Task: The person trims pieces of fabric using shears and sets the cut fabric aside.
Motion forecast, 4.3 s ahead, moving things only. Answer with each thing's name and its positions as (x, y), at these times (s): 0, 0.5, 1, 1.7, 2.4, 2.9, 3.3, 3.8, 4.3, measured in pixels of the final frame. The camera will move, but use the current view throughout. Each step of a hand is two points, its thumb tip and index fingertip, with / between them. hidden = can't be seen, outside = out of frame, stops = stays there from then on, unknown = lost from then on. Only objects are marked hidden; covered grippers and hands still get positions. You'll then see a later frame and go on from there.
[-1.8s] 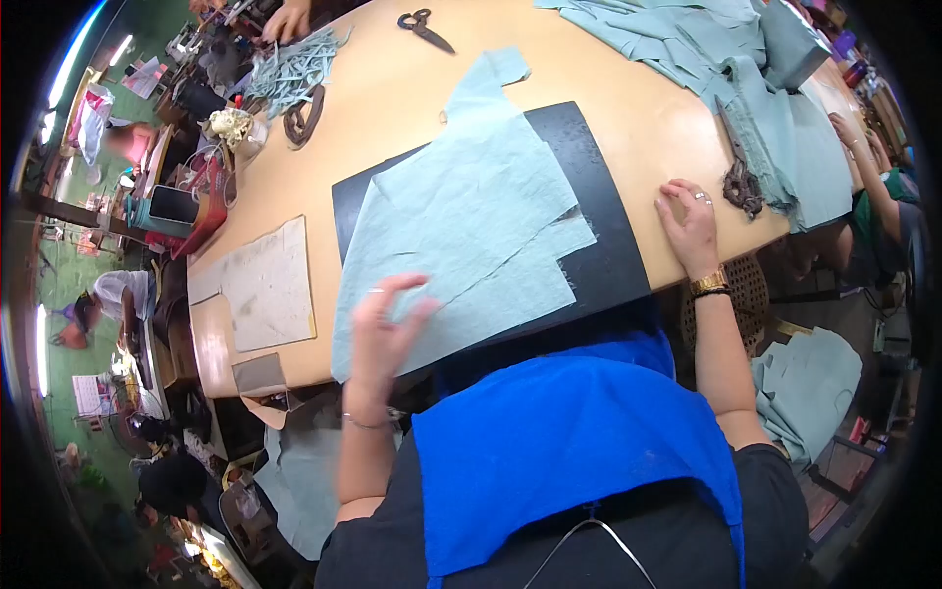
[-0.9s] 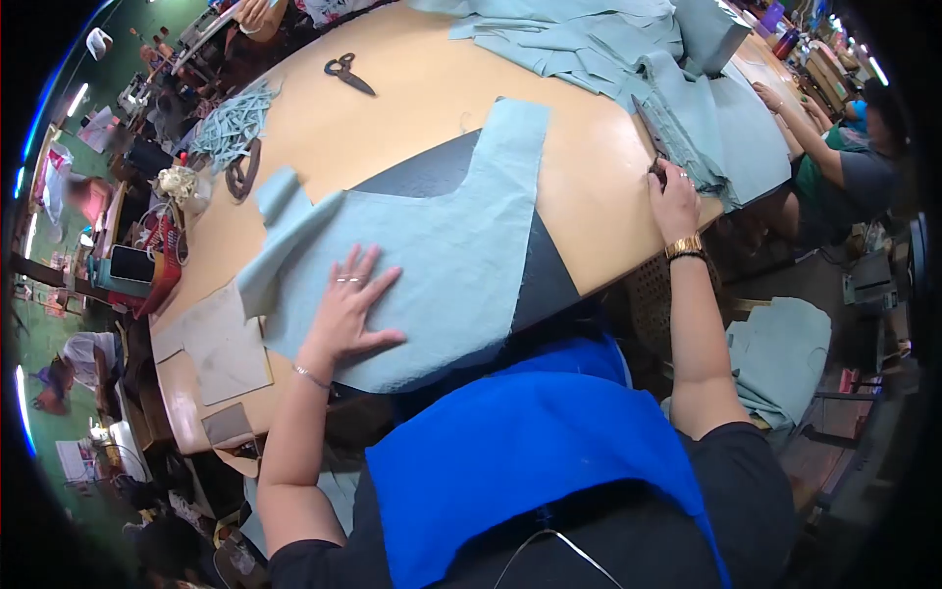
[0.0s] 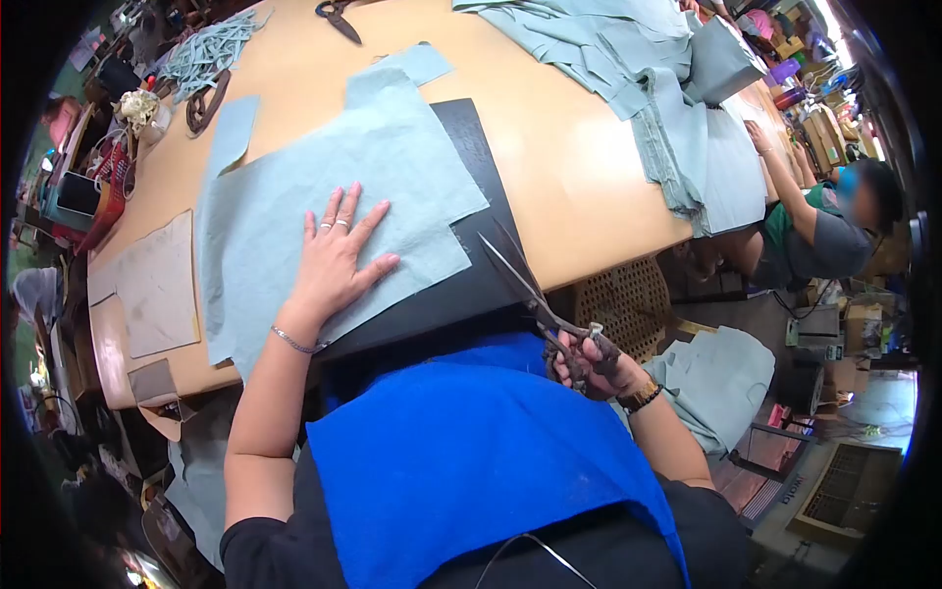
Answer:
light blue U-shaped fabric piece: (336, 221) (340, 242) (341, 235) (360, 239) hidden hidden hidden hidden (351, 271)
left hand: (396, 261)/(383, 206) (417, 294)/(398, 225) (449, 262)/(458, 222) (404, 73)/(404, 62) unknown
right hand: (584, 344)/(567, 351) (584, 334)/(561, 342) (593, 341)/(562, 351) (567, 345)/(552, 342) (569, 346)/(557, 345) (560, 353)/(569, 348) (554, 343)/(565, 342) (550, 340)/(561, 342) (544, 337)/(554, 341)

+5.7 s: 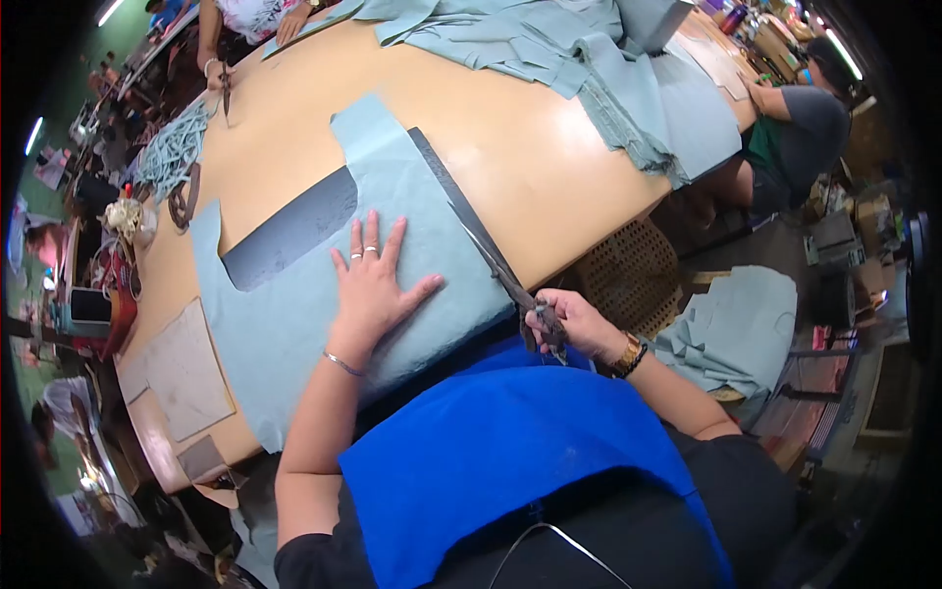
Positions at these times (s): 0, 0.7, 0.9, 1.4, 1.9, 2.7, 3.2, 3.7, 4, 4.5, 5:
light blue U-shaped fabric piece: hidden hidden hidden (374, 299) (375, 305) (377, 316) (378, 320) (385, 323) (383, 324) stops
large dark metal shears: (518, 292) (515, 287) (518, 290) (516, 289) (512, 279) (513, 281) (510, 276) (510, 275) (515, 282) (505, 277) (496, 263)
right hand: (525, 319)/(533, 323) (518, 307)/(525, 315) (523, 310)/(531, 318) (517, 312)/(525, 317) (510, 301)/(517, 311) (512, 301)/(519, 310) (507, 296)/(515, 306) (506, 293)/(513, 304) (512, 303)/(520, 312) (502, 297)/(509, 305) (493, 280)/(505, 292)

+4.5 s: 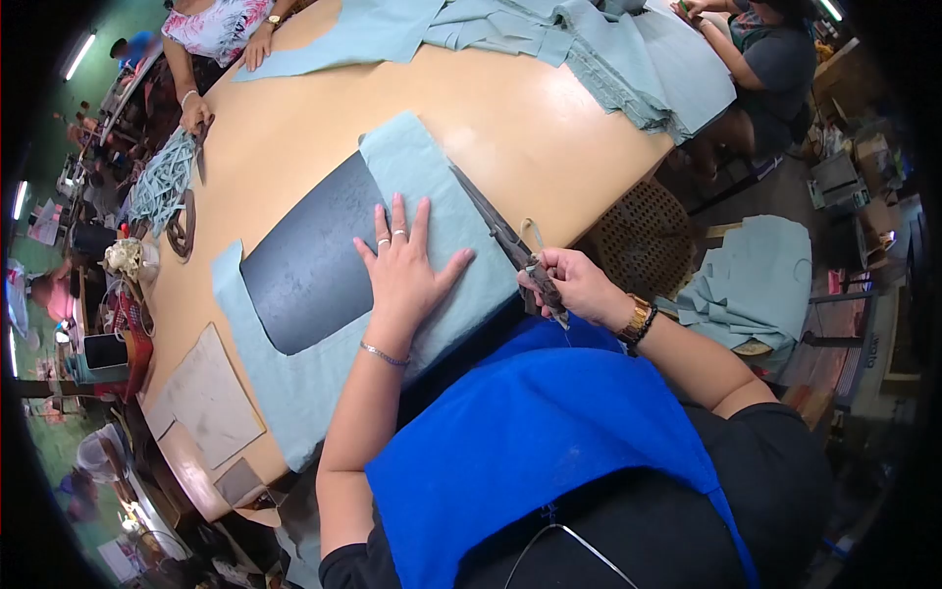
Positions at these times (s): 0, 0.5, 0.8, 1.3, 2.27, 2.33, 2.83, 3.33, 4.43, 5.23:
light blue U-shaped fabric piece: (399, 323) (396, 326) (398, 329) (401, 334) (405, 338) (406, 339) (408, 341) hidden hidden hidden
large dark metal shears: (521, 255) (510, 242) (506, 235) (504, 236) (498, 226) (498, 226) (498, 224) (494, 225) (505, 248) (496, 231)
right hand: (521, 277)/(528, 284) (509, 260)/(523, 271) (504, 242)/(517, 258) (501, 250)/(515, 263) (492, 231)/(507, 251) (492, 232)/(508, 253) (491, 226)/(504, 251) (486, 233)/(501, 253) (503, 271)/(516, 278) (490, 246)/(503, 260)

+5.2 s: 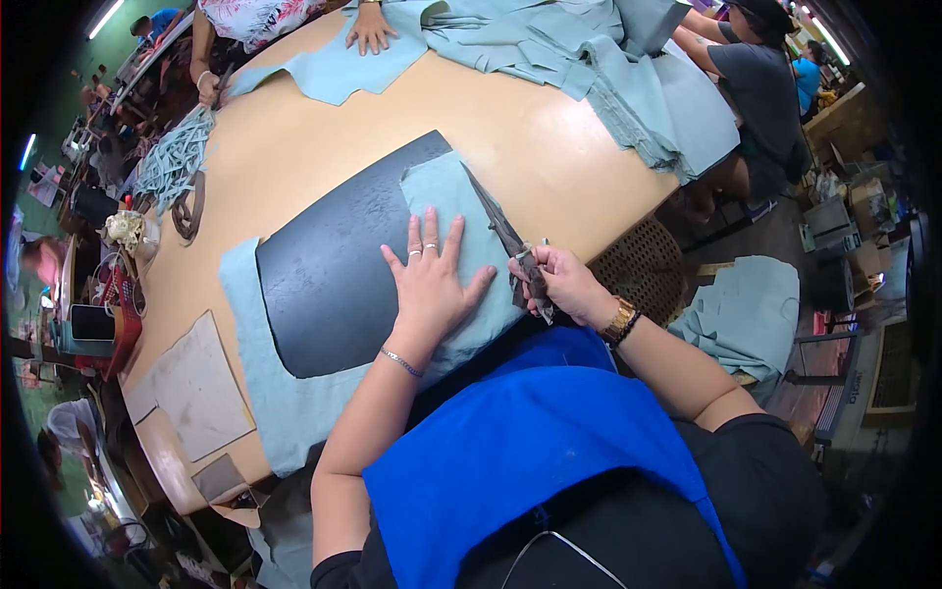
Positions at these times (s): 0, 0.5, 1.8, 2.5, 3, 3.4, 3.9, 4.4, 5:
light blue U-shaped fabric piece: hidden hidden hidden hidden (423, 316) (407, 335) (301, 345) (276, 343) (289, 349)
large dark metal shears: (518, 250) (516, 245) (546, 234) (545, 237) (560, 174) (565, 172) (597, 213) (568, 276) (545, 282)
right hand: (511, 264)/(520, 279) (509, 253)/(521, 269) (556, 244)/(555, 262) (552, 249)/(550, 260) (559, 196)/(556, 206) (553, 199)/(551, 200) (625, 224)/(596, 246) (617, 278)/(596, 317) (578, 293)/(570, 322)

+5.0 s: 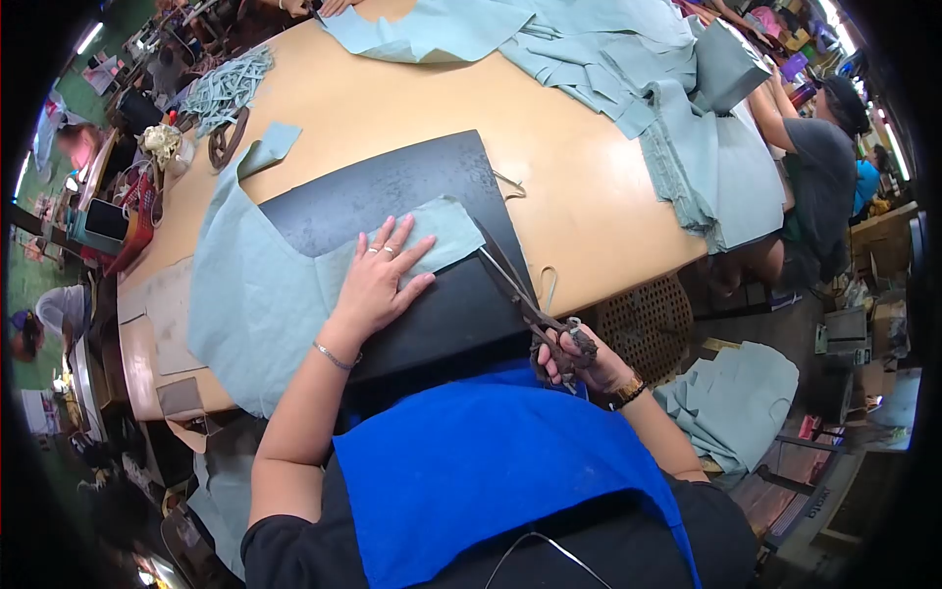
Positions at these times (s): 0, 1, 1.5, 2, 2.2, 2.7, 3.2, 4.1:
light blue U-shaped fabric piece: (272, 302) hidden hidden hidden hidden (261, 313) (361, 234) (333, 212)
large dark metal shears: (534, 312) (535, 315) (537, 313) (537, 313) (539, 315) (539, 301) (580, 272) (531, 327)
right hand: (562, 334)/(548, 360) (547, 338)/(544, 356) (546, 335)/(543, 352) (544, 333)/(542, 349) (548, 338)/(546, 352) (556, 325)/(550, 343) (606, 291)/(577, 310) (581, 345)/(573, 364)

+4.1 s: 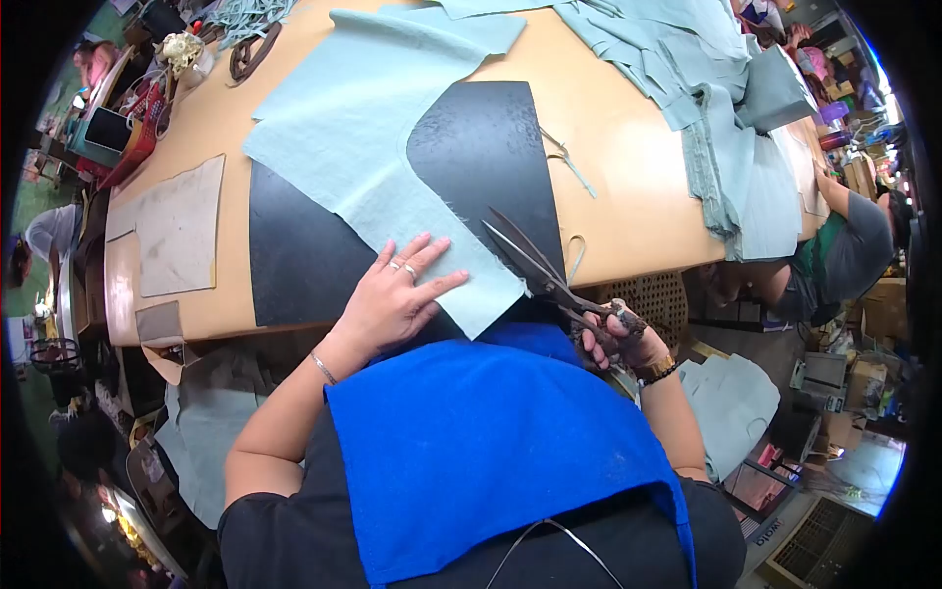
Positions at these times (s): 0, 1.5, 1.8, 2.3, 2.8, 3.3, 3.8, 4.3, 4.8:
light blue U-shaped fabric piece: (368, 133) (364, 144) (364, 145) (363, 147) (363, 149) (367, 142) (367, 145) (368, 147) (377, 151)
large dark metal shears: (559, 292) (532, 294) (538, 295) (526, 288) (513, 286) (510, 292) (503, 294) stops
left hand: (429, 306)/(467, 274) (442, 289)/(396, 202) unknown
right hand: (609, 320)/(593, 338) (557, 322)/(560, 335) (564, 322)/(567, 331) (553, 319)/(558, 326) (538, 316)/(539, 324) (530, 323)/(533, 333) (519, 322)/(521, 334) stops

